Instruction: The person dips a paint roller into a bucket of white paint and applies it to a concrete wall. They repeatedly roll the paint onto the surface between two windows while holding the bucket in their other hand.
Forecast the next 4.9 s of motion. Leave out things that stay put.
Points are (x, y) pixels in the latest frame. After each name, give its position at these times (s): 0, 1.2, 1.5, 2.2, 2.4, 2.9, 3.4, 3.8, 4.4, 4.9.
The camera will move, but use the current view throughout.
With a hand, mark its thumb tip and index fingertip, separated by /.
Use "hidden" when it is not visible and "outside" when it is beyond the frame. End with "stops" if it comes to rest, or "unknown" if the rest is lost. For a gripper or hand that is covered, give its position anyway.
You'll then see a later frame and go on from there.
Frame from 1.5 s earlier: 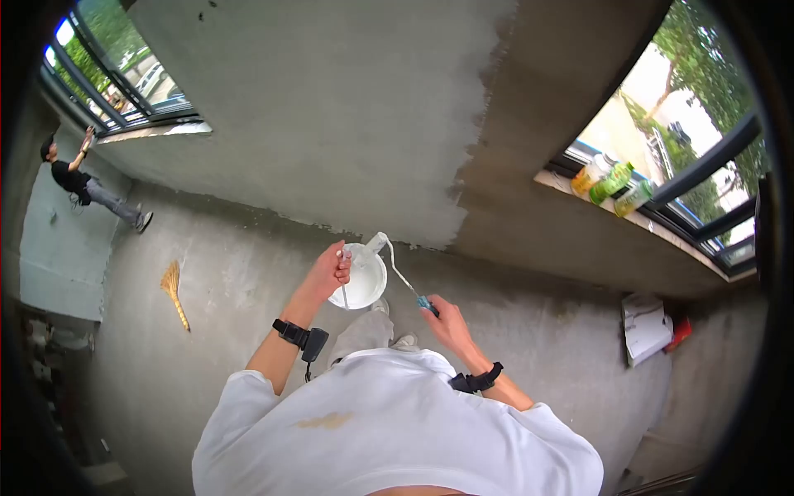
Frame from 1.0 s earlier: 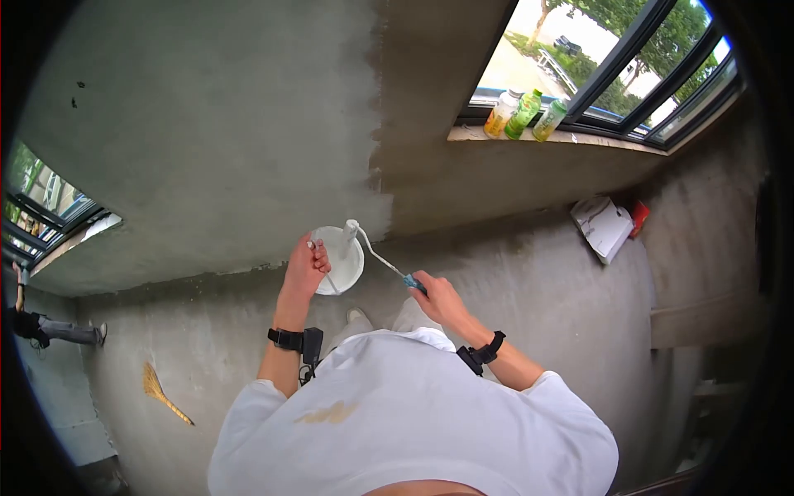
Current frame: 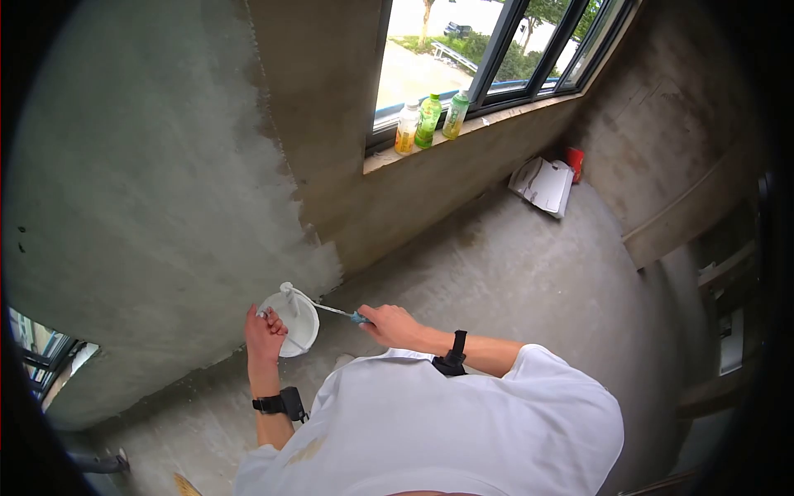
white paint bucket: (292, 324) (287, 328) (272, 340) (259, 404) (260, 415) (256, 401) (260, 398) (260, 408) stops
paint roller with blue handle: (321, 308) (314, 297) (309, 237) outside outside outside (246, 5) (251, 28) (241, 20) outside
left hand: (253, 304)/(268, 313) (246, 310)/(261, 319) (233, 325)/(247, 334) (218, 402)/(235, 407) (218, 411)/(235, 418) (215, 404)/(233, 409) (219, 397)/(236, 403) (222, 408)/(238, 415) (225, 410)/(239, 417) (228, 412)/(243, 418)
right hand: (365, 325)/(366, 317) (358, 316)/(360, 312) (361, 262)/(359, 270) outside/(272, 9) outside/(260, 11) (267, 32)/(259, 41) unknown

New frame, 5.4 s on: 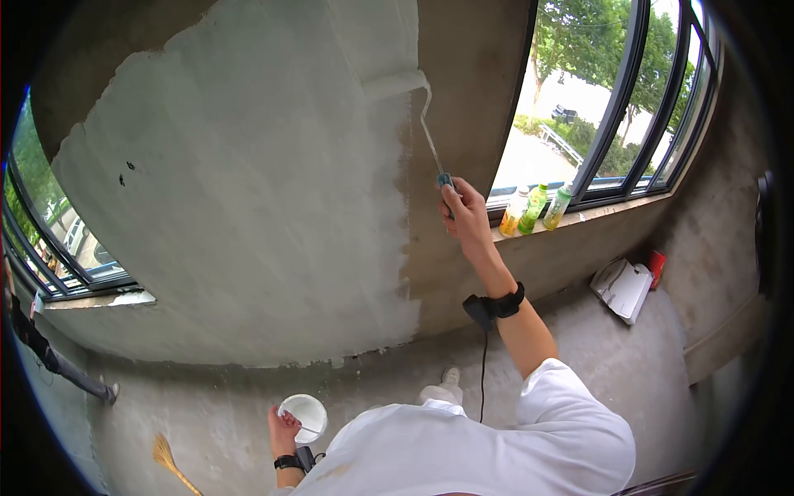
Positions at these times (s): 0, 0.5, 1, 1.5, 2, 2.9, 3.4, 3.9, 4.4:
white paint bucket: (304, 418) (317, 401) (309, 413) (304, 421) (313, 412) (312, 416) (314, 414) (311, 422) (314, 411)
paint roller with blue handle: (426, 128) (426, 155) (407, 49) (406, 139) (419, 144) (440, 113) (454, 95) (468, 68) (458, 158)
left hand: (272, 405)/(280, 416) (286, 388)/(293, 400) (277, 400)/(284, 412) (275, 408)/(282, 419) (284, 401)/(290, 412) (284, 404)/(289, 414) (285, 403)/(290, 414) (283, 408)/(289, 420) (288, 400)/(292, 410)
right hand: (446, 188)/(438, 192) (439, 208)/(436, 225) (418, 84)/(412, 104) (422, 192)/(424, 214) (433, 198)/(431, 218) (449, 167)/(445, 186) (461, 149)/(457, 171) (478, 118)/(472, 139) (466, 210)/(463, 228)

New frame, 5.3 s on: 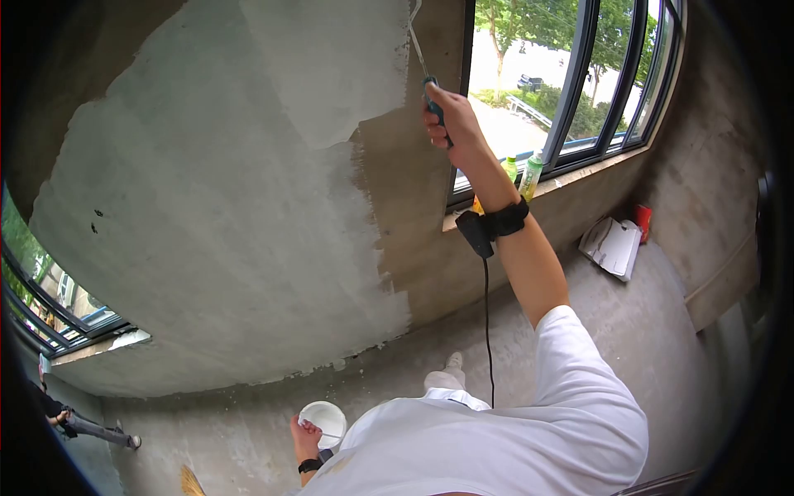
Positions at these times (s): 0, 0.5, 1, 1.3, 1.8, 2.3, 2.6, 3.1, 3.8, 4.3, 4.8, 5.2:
paint roller with blue handle: (416, 41) (413, 131) (309, 59) (316, 67) (426, 81) (268, 100) (199, 131) (354, 96) (282, 123) (203, 168) (360, 123) (432, 118)
left hand: (295, 416)/(302, 427) (295, 410)/(301, 419) (298, 424)/(305, 432) (300, 427)/(307, 435) (299, 414)/(305, 423) (301, 422)/(307, 430) (302, 431)/(309, 439) (298, 417)/(304, 425) (303, 419)/(309, 427) (301, 434)/(309, 440) (298, 417)/(305, 423) (296, 405)/(303, 413)
right hand: (429, 84)/(427, 107) (428, 182)/(428, 200) (345, 90)/(365, 115) (358, 94)/(381, 115) (483, 101)/(501, 114) (321, 96)/(348, 96) (251, 119)/(279, 117) (418, 101)/(436, 105) (334, 118)/(357, 116) (251, 155)/(274, 154) (414, 126)/(428, 126) (490, 127)/(508, 129)

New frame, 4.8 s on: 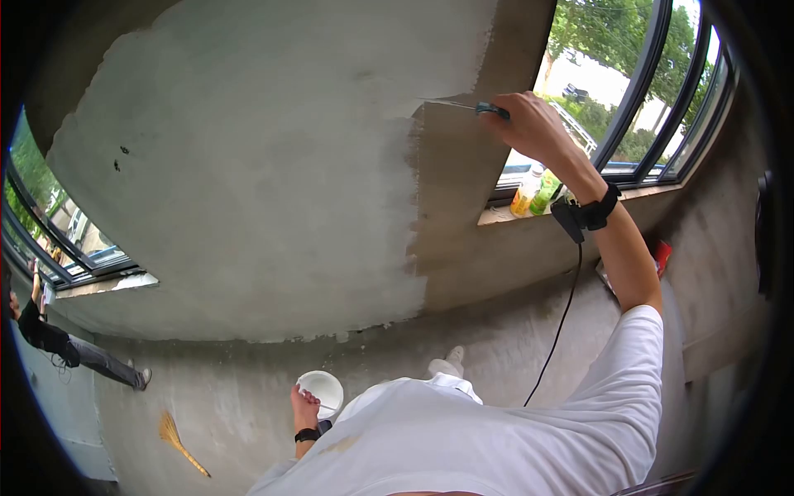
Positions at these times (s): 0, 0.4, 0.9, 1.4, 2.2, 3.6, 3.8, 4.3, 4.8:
white paint bucket: (320, 394) (322, 383) (319, 400) (319, 415) (321, 378) (319, 405) (319, 392) (323, 382) (316, 408)
paint roller with blue handle: (432, 100) (501, 111) (373, 122) (253, 155) (507, 138) (357, 167) (434, 163) (494, 165) (316, 196)
left hand: (296, 385)/(302, 393) (297, 373)/(302, 382) (294, 391)/(300, 400) (293, 407)/(299, 414) (297, 368)/(301, 377) (294, 395)/(299, 403) (298, 383)/(302, 392) (300, 373)/(304, 382) (296, 401)/(302, 410)
right hand: (488, 116)/(500, 119) (557, 134)/(572, 141) (431, 132)/(450, 135) (304, 153)/(329, 158) (554, 161)/(568, 166) (407, 178)/(424, 179) (486, 182)/(501, 182) (539, 190)/(551, 191) (357, 206)/(373, 202)

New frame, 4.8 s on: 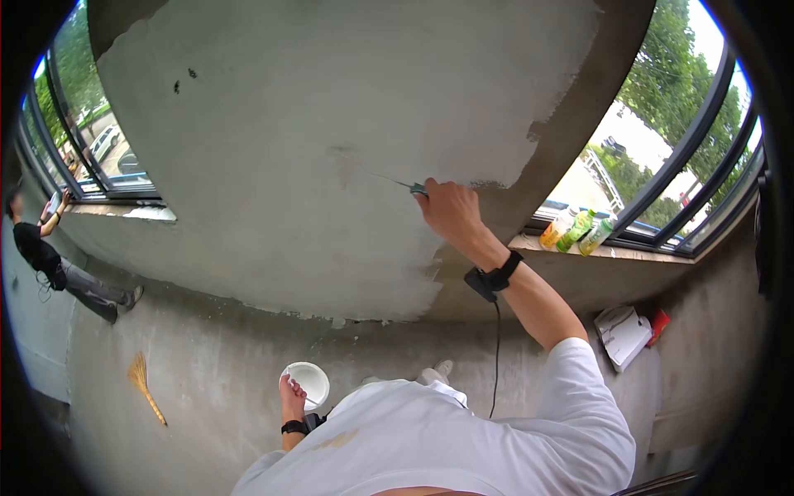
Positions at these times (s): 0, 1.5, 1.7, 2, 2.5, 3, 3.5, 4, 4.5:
white paint bucket: (305, 386) (316, 370) (311, 380) (303, 397) (305, 387) (316, 365) (306, 393) (304, 408) (311, 373)
paint roller with blue handle: (383, 176) (479, 210) (399, 197) (326, 188) (448, 213) (523, 232) (381, 213) (408, 218) (516, 243)
left hand: (286, 374)/(290, 384) (295, 357)/(299, 366) (289, 369)/(293, 377) (280, 385)/(285, 394) (283, 374)/(287, 382) (293, 354)/(297, 361) (284, 386)/(288, 393) (281, 396)/(286, 404) (289, 365)/(291, 373)
right hand: (421, 196)/(436, 196) (511, 235)/(523, 238) (433, 220)/(446, 221) (363, 206)/(377, 207) (485, 236)/(495, 236) (552, 260)/(560, 264) (411, 233)/(423, 233) (443, 240)/(454, 240) (543, 268)/(551, 272)

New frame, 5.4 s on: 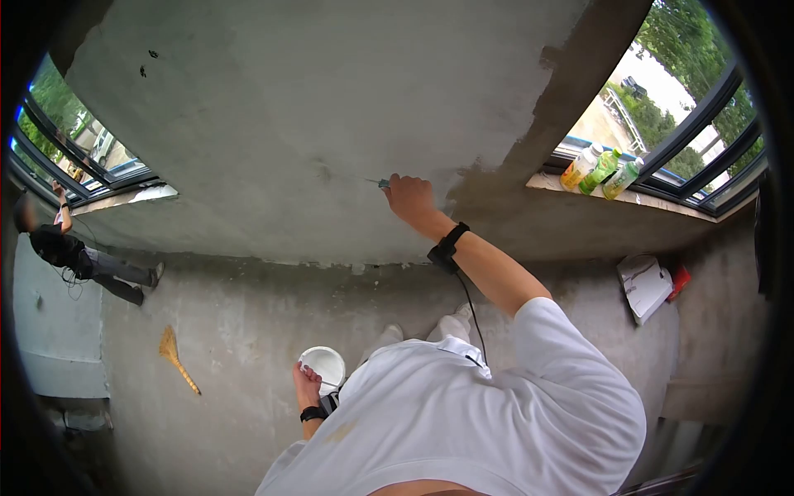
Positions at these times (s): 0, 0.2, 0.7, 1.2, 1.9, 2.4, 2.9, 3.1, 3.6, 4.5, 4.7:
white paint bucket: (323, 370) (324, 363) (330, 323) (327, 339) (318, 363) (336, 320) (411, 281) (456, 268) (512, 261) (483, 254) (479, 251)
paint roller with blue handle: (357, 179) (415, 181) (532, 195) (440, 195) (401, 195) (510, 202) (499, 267) (504, 273) (513, 272) (516, 258) (516, 253)
left hand: (297, 362)/(303, 368) (301, 353)/(305, 361) (309, 315)/(311, 323) (303, 331)/(309, 339) (294, 353)/(300, 360) (317, 306)/(318, 316) (396, 262)/(395, 272) (439, 249)/(441, 260) (497, 239)/(499, 250) (462, 224)/(467, 238) (455, 221)/(460, 236)
right hand: (386, 189)/(400, 189) (442, 198)/(455, 198) (560, 225)/(567, 230) (468, 212)/(478, 210) (430, 209)/(441, 209) (538, 229)/(546, 233) (527, 298)/(530, 307) (536, 303)/(534, 308) (536, 295)/(534, 296) (545, 283)/(547, 277) (544, 279)/(545, 270)

